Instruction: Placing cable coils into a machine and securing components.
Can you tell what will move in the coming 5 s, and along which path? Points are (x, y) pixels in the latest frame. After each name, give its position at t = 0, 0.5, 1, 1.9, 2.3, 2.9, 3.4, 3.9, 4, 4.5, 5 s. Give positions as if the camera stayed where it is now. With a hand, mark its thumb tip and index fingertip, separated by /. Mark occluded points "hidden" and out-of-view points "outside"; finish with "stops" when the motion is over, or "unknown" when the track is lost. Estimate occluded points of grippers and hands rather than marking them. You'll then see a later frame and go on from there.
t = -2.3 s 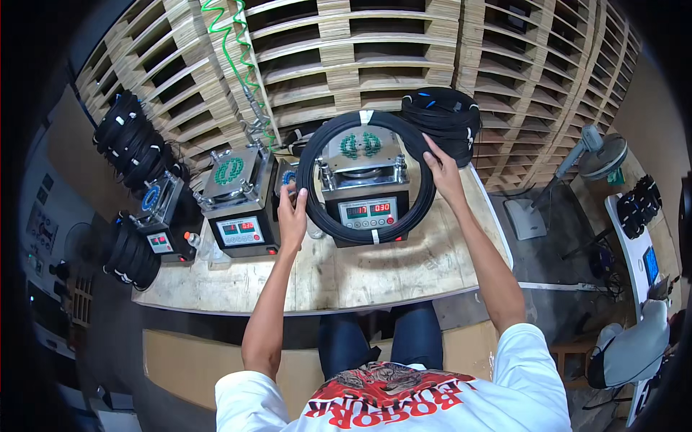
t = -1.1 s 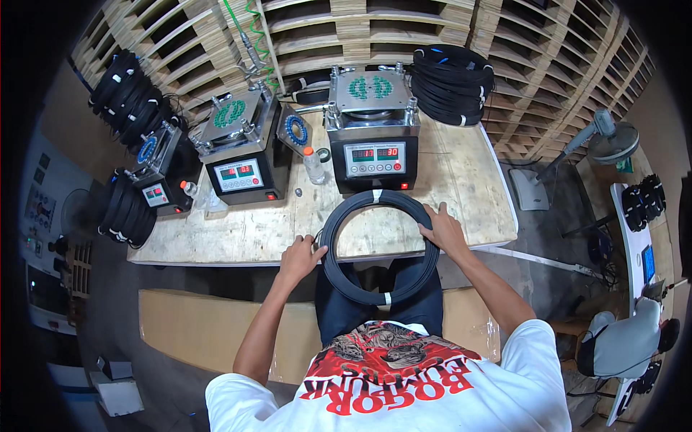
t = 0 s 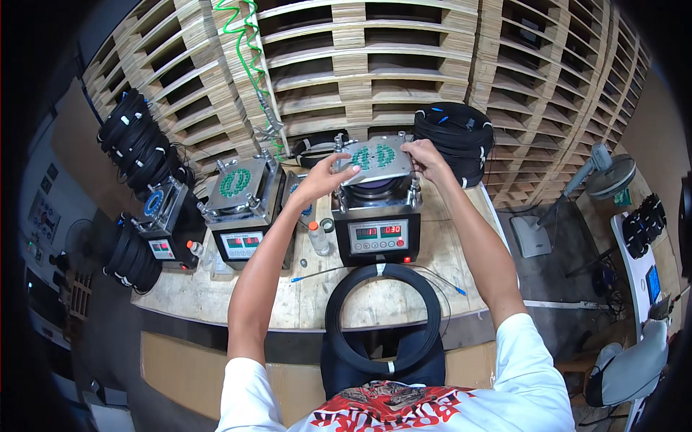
square metal plate with green connectors: (374, 160) (351, 141) (340, 125) (333, 129) stops
metal spray gun on green hose: (268, 119) (268, 119) (268, 119) (265, 116) (260, 107) (363, 146) (399, 162) (402, 154) (403, 151) (407, 148) (389, 155)
left hand: (358, 170)/(346, 159) (339, 161)/(336, 159) (336, 159)/(335, 159) (270, 93)/(261, 90) (256, 77)/(257, 76) (350, 96)/(361, 101) (380, 121)/(393, 121) (329, 155)/(322, 154) (329, 157)/(322, 155) (328, 159)/(319, 153) (325, 162)/(314, 154)
right hand: (398, 147)/(404, 155) (371, 112)/(370, 122) (398, 133)/(394, 129) (407, 154)/(397, 147) (401, 153)/(390, 146) (353, 154)/(350, 143) (382, 158)/(372, 150) (390, 154)/(382, 152) (391, 153)/(383, 151) (395, 148)/(389, 146) (378, 160)/(371, 157)

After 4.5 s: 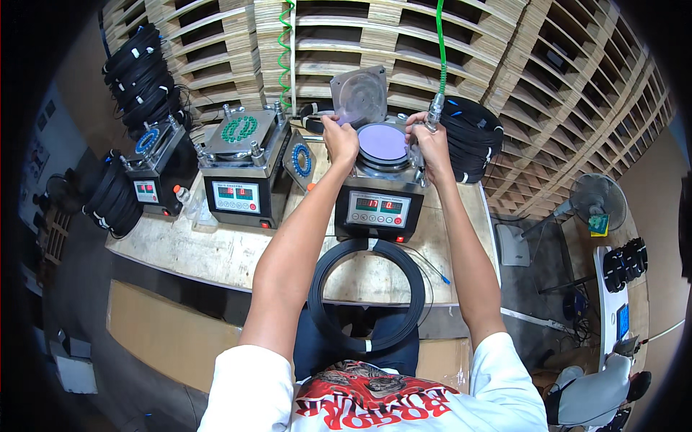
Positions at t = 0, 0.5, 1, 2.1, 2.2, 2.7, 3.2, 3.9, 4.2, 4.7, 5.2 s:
metal spray gun on green hose: (428, 130) (411, 132) (398, 127) (421, 115) (427, 114) (451, 127) (445, 136) (439, 131) (439, 131) (430, 125) (412, 134)
purple polishing disc: (382, 141) (382, 141) (382, 141) (382, 141) (382, 141) (382, 141) (392, 148) (385, 136) (386, 134) (350, 106) (347, 109)
left hand: (342, 125)/(334, 117) (339, 127)/(328, 116) (337, 130)/(325, 114) (345, 133)/(344, 114) (347, 133)/(345, 115) (365, 135)/(363, 118) (368, 162)/(396, 144) (371, 155)/(383, 145) (380, 151)/(386, 137) (376, 141)/(378, 109) (361, 132)/(360, 100)
right hand: (415, 127)/(409, 124) (397, 134)/(390, 130) (386, 124)/(382, 122) (413, 108)/(408, 107) (417, 106)/(411, 105) (431, 126)/(422, 123) (424, 135)/(413, 128) (416, 132)/(405, 125) (419, 132)/(407, 127) (413, 125)/(403, 120) (393, 130)/(393, 122)

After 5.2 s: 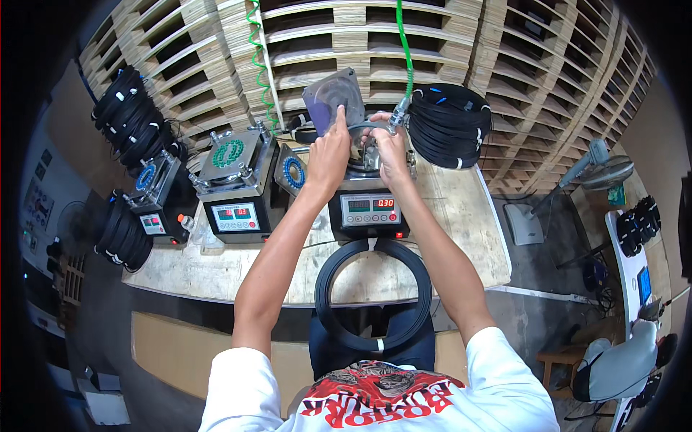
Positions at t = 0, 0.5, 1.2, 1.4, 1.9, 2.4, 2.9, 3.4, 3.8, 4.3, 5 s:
metal spray gun on green hose: (389, 130) (423, 112) (431, 111) (432, 110) (403, 115) (310, 122) (245, 87) (243, 111) (253, 99) stops
purple polishing disc: (322, 118) (370, 135) (368, 142) stops
clear bottle with orange cap: (310, 212) (310, 212) (310, 212) (310, 212) (310, 212) (310, 212) (310, 212) (310, 212) (310, 212) (308, 206) (374, 101)
left hand: (341, 137)/(335, 106) (362, 150)/(372, 134) (367, 158)/(378, 150) (365, 162)/(378, 152) (364, 123)/(369, 116) (327, 74)/(337, 66) (250, 54)/(251, 52) (252, 75)/(238, 69) (312, 184)/(309, 160) (320, 201)/(305, 190) (382, 102)/(366, 93)
right hand: (372, 130)/(371, 121) (411, 107)/(410, 100) (418, 111)/(415, 105) (420, 111)/(417, 105) (392, 118)/(384, 116) (375, 123)/(371, 120) (410, 135)/(402, 125) (404, 138)/(397, 129) (409, 132)/(402, 125) (402, 134)/(397, 127) (368, 119)/(377, 101)

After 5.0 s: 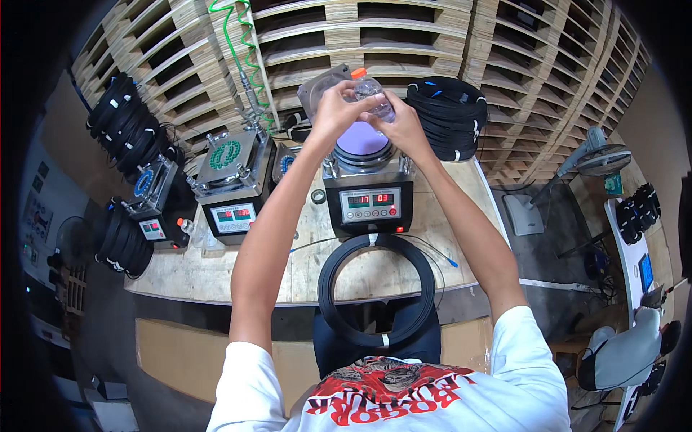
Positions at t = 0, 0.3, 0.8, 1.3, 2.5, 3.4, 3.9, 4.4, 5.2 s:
square metal plate with green connectors: (319, 91) (319, 91) (319, 91) (319, 91) (319, 91) (319, 91) (319, 91) (329, 98) (372, 101)
clear bottle with orange cap: (370, 95) (389, 121) (373, 131) (366, 113) (371, 103) (296, 198) (303, 209) stops
left hand: (378, 97)/(361, 88) (322, 109)/(316, 108) (327, 131)/(320, 117) (330, 134)/(321, 119) (357, 98)/(350, 93) (304, 190)/(288, 182) (313, 198)/(296, 188) (323, 121)/(320, 114) (340, 110)/(331, 87)
right hand: (364, 114)/(372, 95) (399, 137)/(395, 111) (398, 135)/(374, 121) (387, 108)/(370, 105) (376, 115)/(372, 100) (392, 122)/(389, 101) (394, 123)/(391, 103) (391, 127)/(389, 106) (396, 99)/(398, 92)

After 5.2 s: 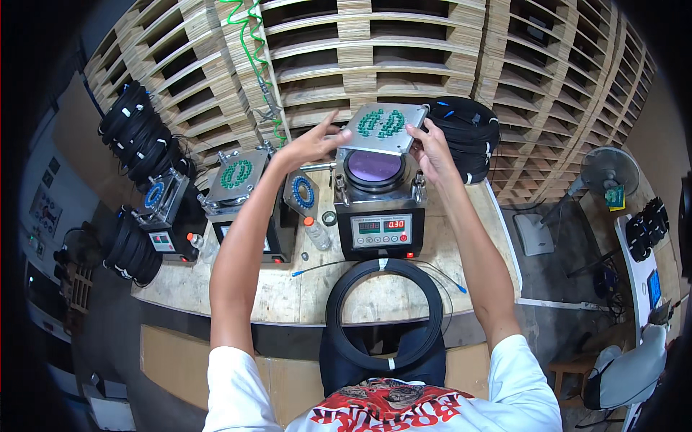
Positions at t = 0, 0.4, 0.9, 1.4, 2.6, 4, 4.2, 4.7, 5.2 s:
square metal plate with green connectors: (383, 127) (377, 145) (377, 154) stops
left hand: (351, 136)/(343, 111) (346, 157)/(339, 143) (349, 163)/(340, 152) (347, 169)/(326, 144) (322, 131)/(325, 131) (335, 264)/(338, 254) (338, 267)/(341, 260) (315, 266)/(317, 262) (337, 265)/(337, 258)
right hand: (408, 124)/(410, 117) (402, 141)/(401, 130) (401, 151)/(408, 138) (407, 158)/(408, 150) (425, 132)/(422, 126) (427, 259)/(421, 258) (421, 260)/(418, 258) (420, 260)/(418, 257) (412, 281)/(419, 271)

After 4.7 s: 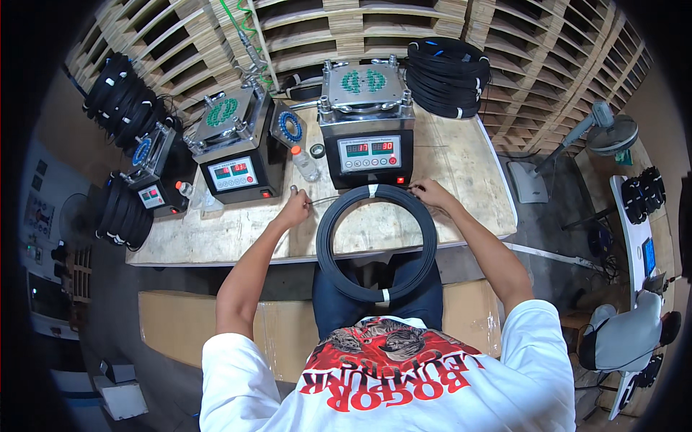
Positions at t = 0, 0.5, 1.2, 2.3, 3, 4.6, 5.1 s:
black cable coil: (376, 243) (375, 243) (355, 242) (212, 148) (219, 154) (230, 155) (231, 155)
left hand: (304, 202)/(306, 198) (326, 199)/(325, 193) (321, 212)/(310, 207) (191, 135)/(191, 118) (188, 123)/(194, 120) (178, 144)/(188, 138) (167, 128)/(180, 116)
right hand: (409, 191)/(408, 188) (403, 212)/(410, 202) (384, 203)/(389, 189) (229, 100)/(247, 102) (249, 107)/(260, 103) (288, 112)/(284, 114) (283, 85)/(280, 79)

